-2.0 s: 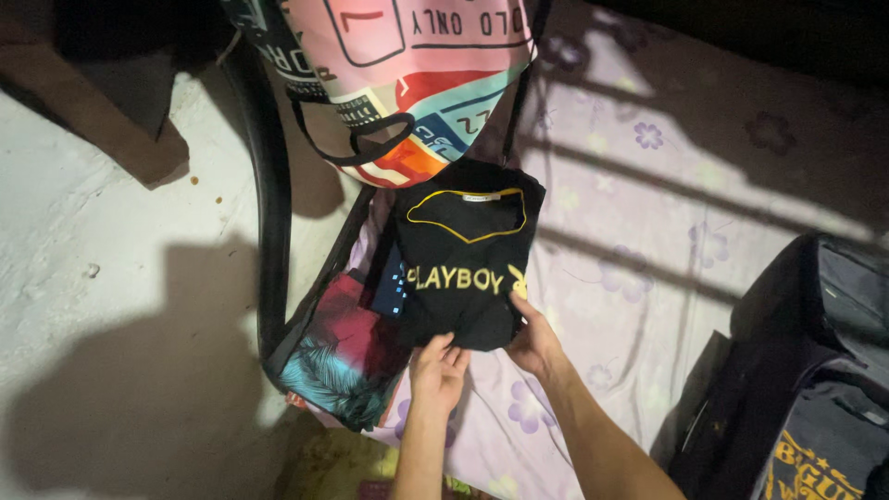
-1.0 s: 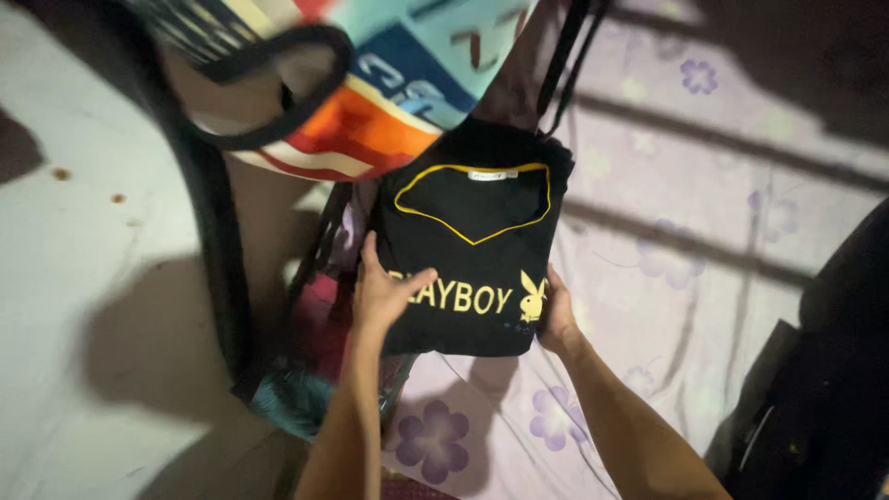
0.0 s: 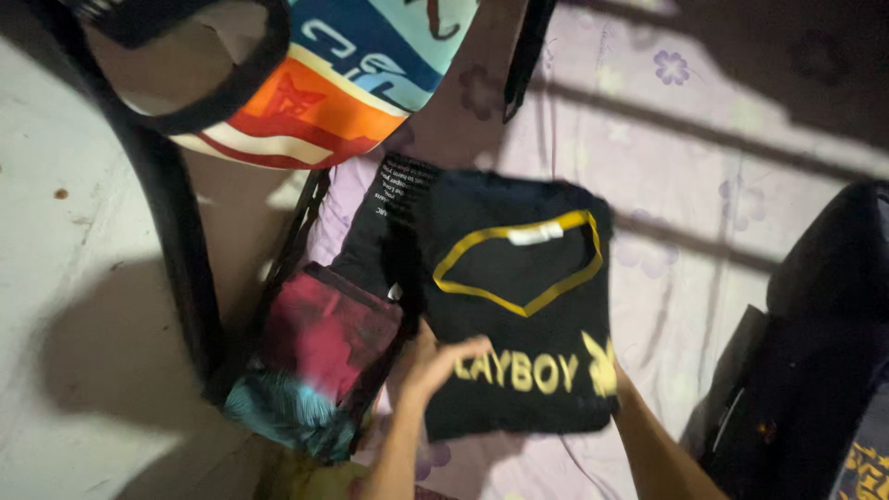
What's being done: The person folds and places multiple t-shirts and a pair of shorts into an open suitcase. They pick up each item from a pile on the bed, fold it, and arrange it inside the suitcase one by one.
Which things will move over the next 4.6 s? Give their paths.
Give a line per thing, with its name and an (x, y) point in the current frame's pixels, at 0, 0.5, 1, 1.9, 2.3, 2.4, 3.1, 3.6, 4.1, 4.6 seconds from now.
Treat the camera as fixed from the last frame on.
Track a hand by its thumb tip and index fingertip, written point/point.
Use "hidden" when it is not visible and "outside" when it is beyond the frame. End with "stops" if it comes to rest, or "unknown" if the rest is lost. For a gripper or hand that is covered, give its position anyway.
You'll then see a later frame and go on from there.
black Playboy t-shirt: (518, 322) (568, 466) (552, 483) outside outside outside outside outside outside outside
navy t-shirt with blue zigzag: hidden (599, 344) (615, 471) stops
stack of folded shirts: (514, 312) (571, 405) (586, 425) stops
left hand: (480, 348)/(434, 311) (542, 494)/(479, 427) outside outside outside outside outside outside (851, 472)/(862, 404) outside/(748, 478)
right hand: (582, 345)/(573, 320) (660, 472)/(625, 455) outside outside outside outside outside outside outside outside

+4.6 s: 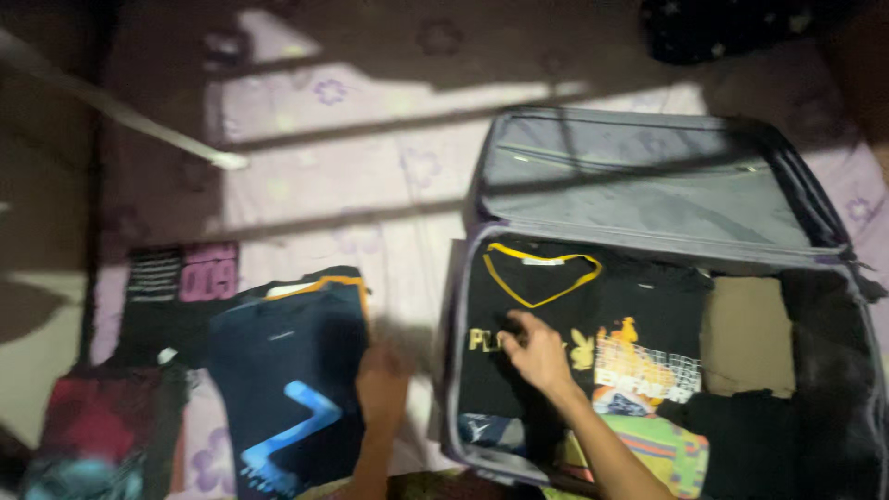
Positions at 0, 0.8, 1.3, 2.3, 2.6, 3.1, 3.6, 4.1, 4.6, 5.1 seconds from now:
navy t-shirt with blue zigzag: (289, 396) (311, 404) (285, 426) (462, 394) (622, 355) (622, 348) (618, 353) (634, 343) (635, 338) (632, 333)
left hand: (398, 352)/(391, 338) (287, 475)/(288, 476) (238, 481)/(252, 470) (404, 385)/(418, 346) (560, 358)/(572, 324) (569, 376)/(548, 336) (575, 301)/(555, 272) (591, 298)/(591, 263) (605, 382)/(618, 306) (579, 365)/(575, 310)
right hand: (504, 336)/(513, 314) (377, 443)/(399, 435) (353, 414)/(356, 403) (534, 409)/(547, 349) (696, 408)/(710, 346) (684, 406)/(706, 363) (669, 333)/(688, 328) (688, 329)/(727, 293) (631, 412)/(654, 350) (626, 390)/(666, 352)

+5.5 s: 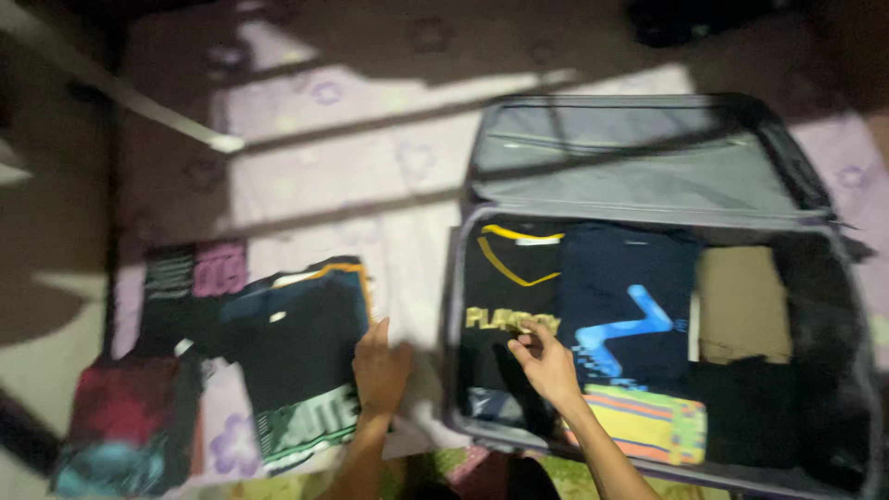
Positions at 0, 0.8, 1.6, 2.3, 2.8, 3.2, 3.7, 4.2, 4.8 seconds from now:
black Route t-shirt: (294, 375) (294, 396) (345, 427) (539, 324) (515, 299) (514, 298) (525, 309) stops
navy polo with cream stripe: hidden (299, 356) (299, 356) (299, 356) (299, 356) (299, 356) (299, 356) (306, 368) (269, 393)
left hand: (404, 343)/(385, 320) (315, 458)/(304, 402) (278, 421)/(266, 400) (485, 320)/(455, 257) (471, 332)/(457, 291) (492, 356)/(492, 310) (447, 346)/(437, 321) (324, 394)/(315, 364) (324, 460)/(318, 399)
right hand: (512, 345)/(524, 324) (372, 429)/(376, 433) (397, 393)/(374, 399) (615, 285)/(578, 282) (558, 346)/(563, 330) (554, 364)/(557, 304) (524, 338)/(538, 310) (393, 392)/(410, 378) (348, 422)/(354, 427)

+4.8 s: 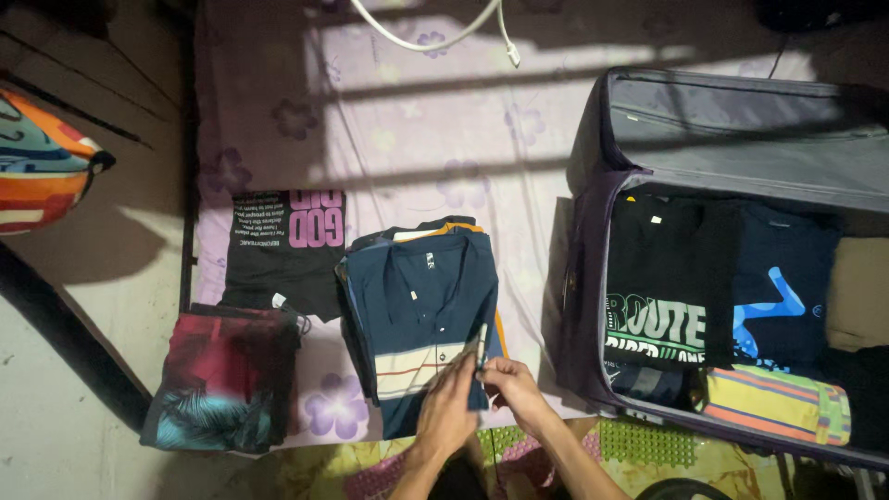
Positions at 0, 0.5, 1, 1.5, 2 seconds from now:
navy polo with cream stripe: (424, 333) (459, 349) (529, 358) (800, 312) (793, 271)
left hand: (474, 406)/(470, 346) (508, 446)/(501, 406) (429, 339)/(443, 333) (723, 273)/(664, 215) (742, 301)/(684, 248)
right hand: (480, 374)/(484, 380) (480, 338)/(474, 337) (564, 376)/(550, 370) (817, 331)/(790, 315) (830, 324)/(800, 320)

